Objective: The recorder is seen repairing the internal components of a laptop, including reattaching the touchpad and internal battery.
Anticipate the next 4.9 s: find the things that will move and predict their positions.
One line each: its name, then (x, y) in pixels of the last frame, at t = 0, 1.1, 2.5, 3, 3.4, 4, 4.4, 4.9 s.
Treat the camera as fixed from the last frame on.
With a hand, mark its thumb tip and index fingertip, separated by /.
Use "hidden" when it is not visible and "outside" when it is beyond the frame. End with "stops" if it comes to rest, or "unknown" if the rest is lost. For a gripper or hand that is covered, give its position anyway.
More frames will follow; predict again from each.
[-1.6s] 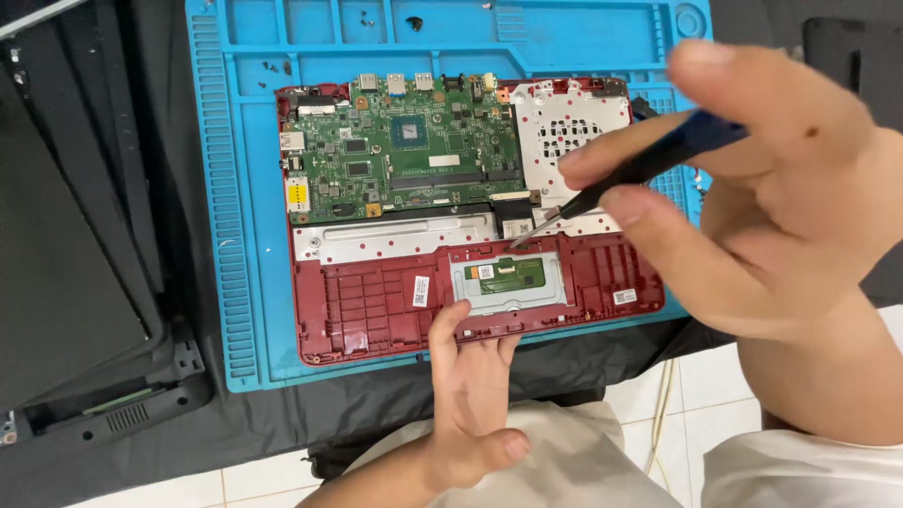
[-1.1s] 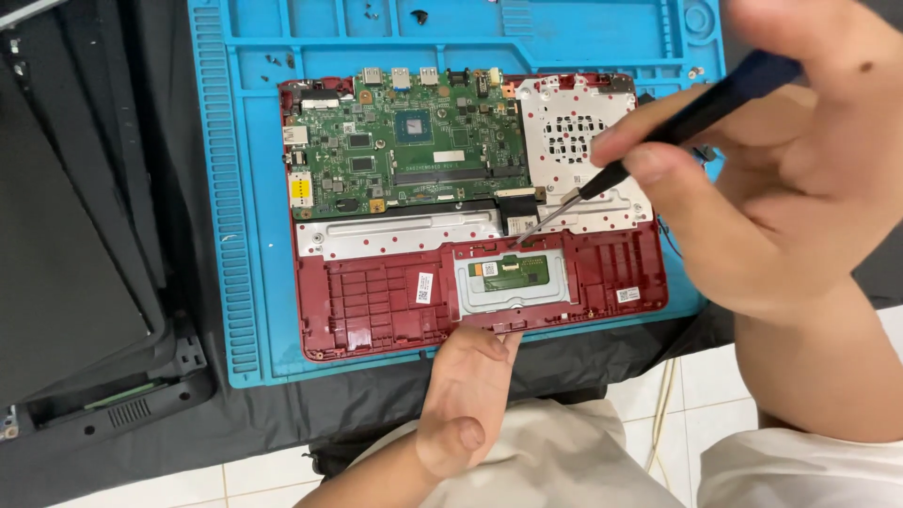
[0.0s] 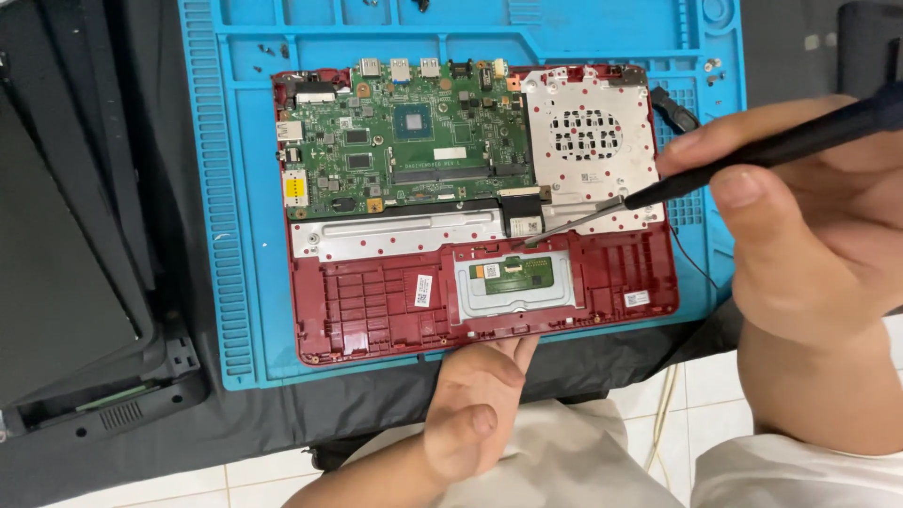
black and blue screwdriver: (720, 169) (688, 185) hidden (711, 249) (699, 273) (690, 274) (689, 280) (711, 286)
left hand: (486, 427)/(515, 380) (476, 429)/(522, 367) (512, 441)/(495, 391) (537, 385)/(525, 299) (536, 357)/(511, 285) (543, 358)/(518, 285) (541, 358)/(529, 286) (551, 376)/(536, 319)
right hand: (737, 171)/(721, 167) (710, 194)/(781, 72) unknown

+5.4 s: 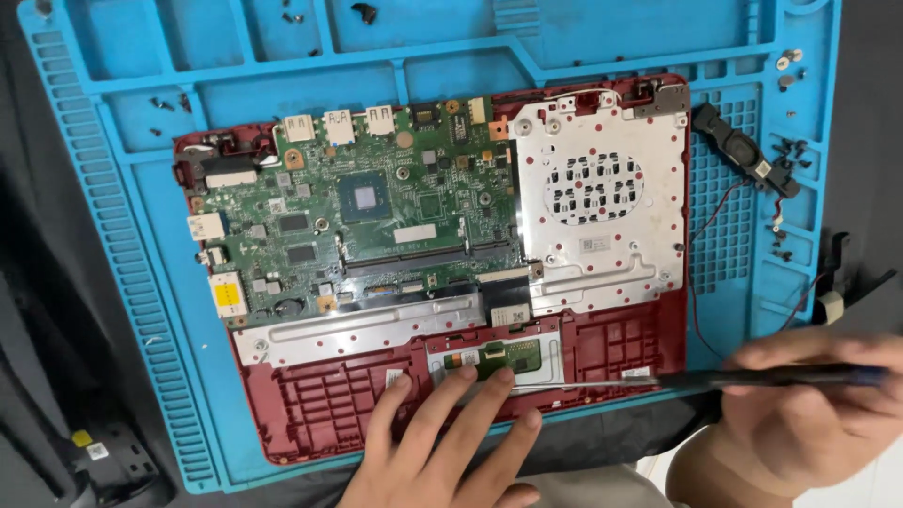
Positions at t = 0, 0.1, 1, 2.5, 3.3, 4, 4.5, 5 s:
black and blue screwdriver: (705, 378) (684, 372) (607, 383) (850, 23) hidden hidden hidden hidden
black speaker with white label: (745, 152) (745, 152) (745, 152) (747, 106) (587, 331) (417, 395) (370, 368) (344, 356)
left hand: (538, 492)/(523, 415) (530, 495)/(510, 410) outside/(442, 443) (534, 457)/(505, 371) (515, 474)/(477, 421) (362, 478)/(322, 461) (313, 474)/(257, 463) (298, 467)/(246, 451)
right hand: (804, 388)/(853, 340) (764, 373)/(801, 355) (653, 386)/(675, 369) (820, 75)/(886, 48) (659, 400)/(653, 362) (419, 415)/(380, 380) (307, 363)/(282, 347) (255, 360)/(231, 363)

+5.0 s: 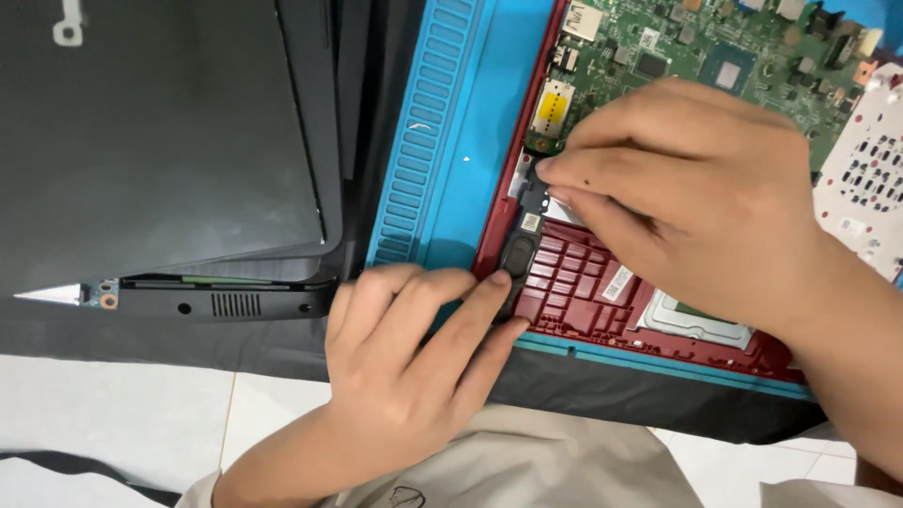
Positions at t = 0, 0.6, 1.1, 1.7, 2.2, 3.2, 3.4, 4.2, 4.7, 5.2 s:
black speaker with white label: (523, 240) (522, 235) (523, 229) (524, 231) (524, 223) (547, 197) (543, 229) (553, 186) (574, 180) (574, 180)
left hand: (511, 321)/(498, 278) (501, 322)/(505, 273) (496, 317)/(505, 269) (501, 317)/(501, 278) (537, 340)/(520, 279) (575, 340)/(558, 239) (584, 343)/(557, 237) (593, 364)/(598, 258) (611, 340)/(605, 243) (609, 338)/(611, 246)
right hand: (556, 184)/(555, 171) (555, 197)/(558, 182) (567, 173)/(565, 170) (546, 219)/(560, 170) (548, 219)/(542, 182) (633, 299)/(606, 242) (643, 278)/(610, 216) (660, 275)/(634, 220) (679, 305)/(654, 241) (677, 304)/(644, 255)

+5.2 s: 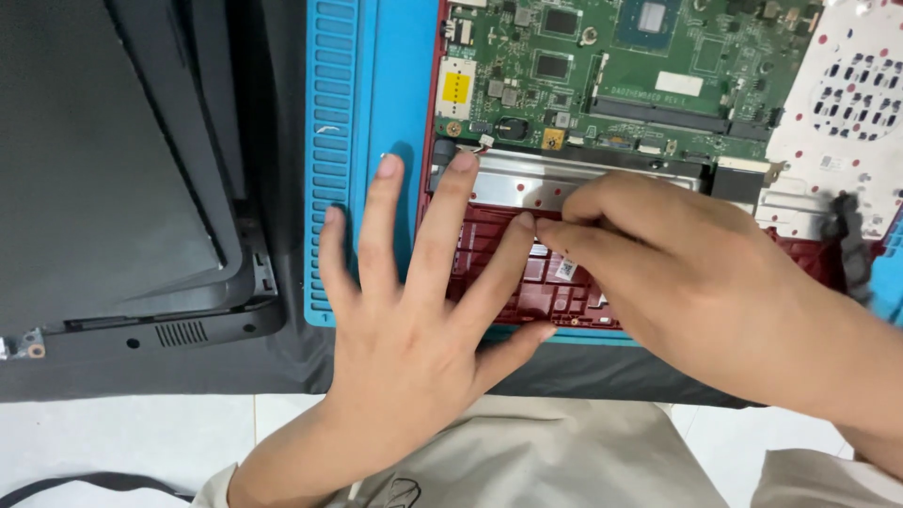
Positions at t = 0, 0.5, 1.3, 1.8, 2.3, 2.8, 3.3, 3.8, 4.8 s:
left hand: (543, 318)/(523, 223) (564, 326)/(557, 233) (584, 325)/(576, 222) (586, 322)/(571, 228) (587, 328)/(568, 233) (596, 325)/(581, 229) (629, 327)/(610, 217) (643, 330)/(635, 212) (666, 333)/(679, 219)
right hand: (606, 274)/(554, 228) (639, 297)/(600, 237) (675, 263)/(632, 206) (661, 227)/(638, 189) (660, 245)/(627, 208) (694, 254)/(647, 205) (707, 256)/(670, 202) (737, 260)/(704, 217) (763, 252)/(749, 221)

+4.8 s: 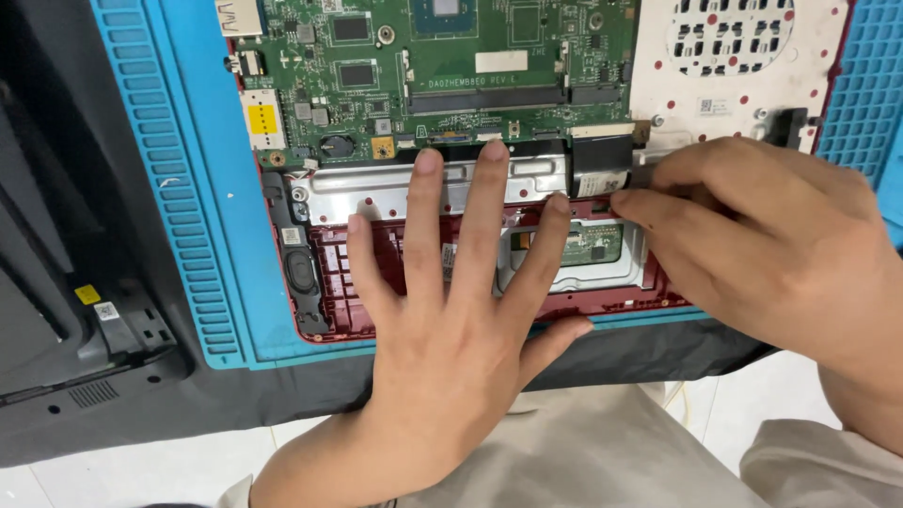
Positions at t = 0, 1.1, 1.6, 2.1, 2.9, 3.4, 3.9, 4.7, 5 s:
black wired speaker: (787, 130) (787, 130) (787, 130) (787, 130) (787, 130) (787, 130) (804, 97) (756, 214) (741, 249)
left hand: (580, 324)/(557, 205) (595, 311)/(566, 201) (602, 307)/(595, 209) (606, 327)/(591, 208) (632, 323)/(617, 208) (648, 317)/(603, 210) (653, 322)/(626, 206) (660, 322)/(653, 206) (662, 321)/(661, 214)
right hand: (661, 225)/(627, 197) (647, 240)/(616, 213) (663, 232)/(626, 206) (679, 225)/(631, 199) (710, 235)/(667, 180) (704, 216)/(675, 175) (722, 232)/(688, 189) (735, 243)/(721, 218) (754, 266)/(710, 213)

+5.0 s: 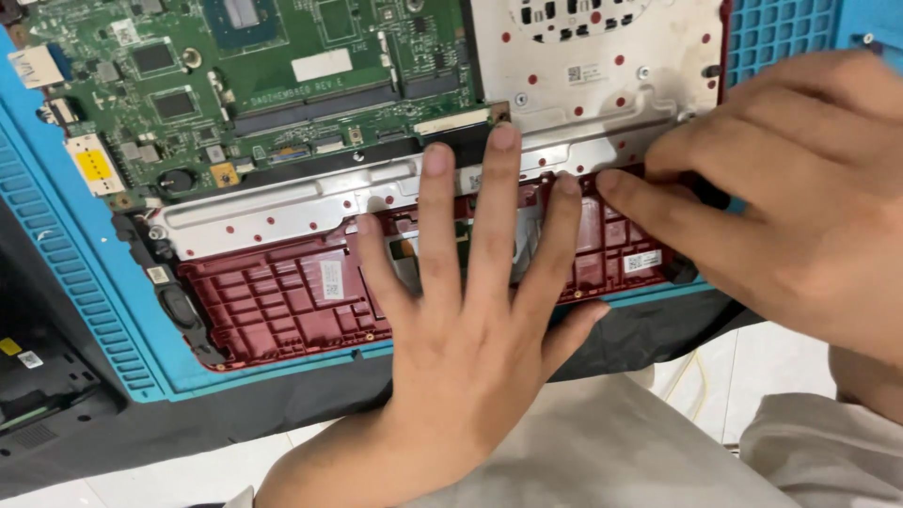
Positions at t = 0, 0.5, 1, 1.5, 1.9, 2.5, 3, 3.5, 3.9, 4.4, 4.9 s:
black wired speaker: (694, 212) (703, 204) (709, 165) (705, 201) (722, 189) (700, 169) (698, 205) (707, 197) (700, 199) (692, 201) (711, 195)
left hand: (597, 303)/(564, 189) (602, 303)/(575, 193) (624, 305)/(615, 187) (647, 295)/(633, 177) (655, 295)/(635, 182) (675, 296)/(638, 177) (673, 302)/(637, 176) (664, 303)/(625, 184) (665, 287)/(626, 177) (663, 286)/(620, 185) (665, 304)/(628, 184)
right hand: (680, 234)/(617, 181) (684, 231)/(636, 172) (709, 225)/(661, 176) (698, 195)/(688, 164) (684, 166)/(701, 149) (692, 170)/(703, 149) (702, 277)/(704, 168) (705, 259)/(707, 154) (709, 266)/(693, 156) (729, 261)/(677, 138) (722, 271)/(687, 159)

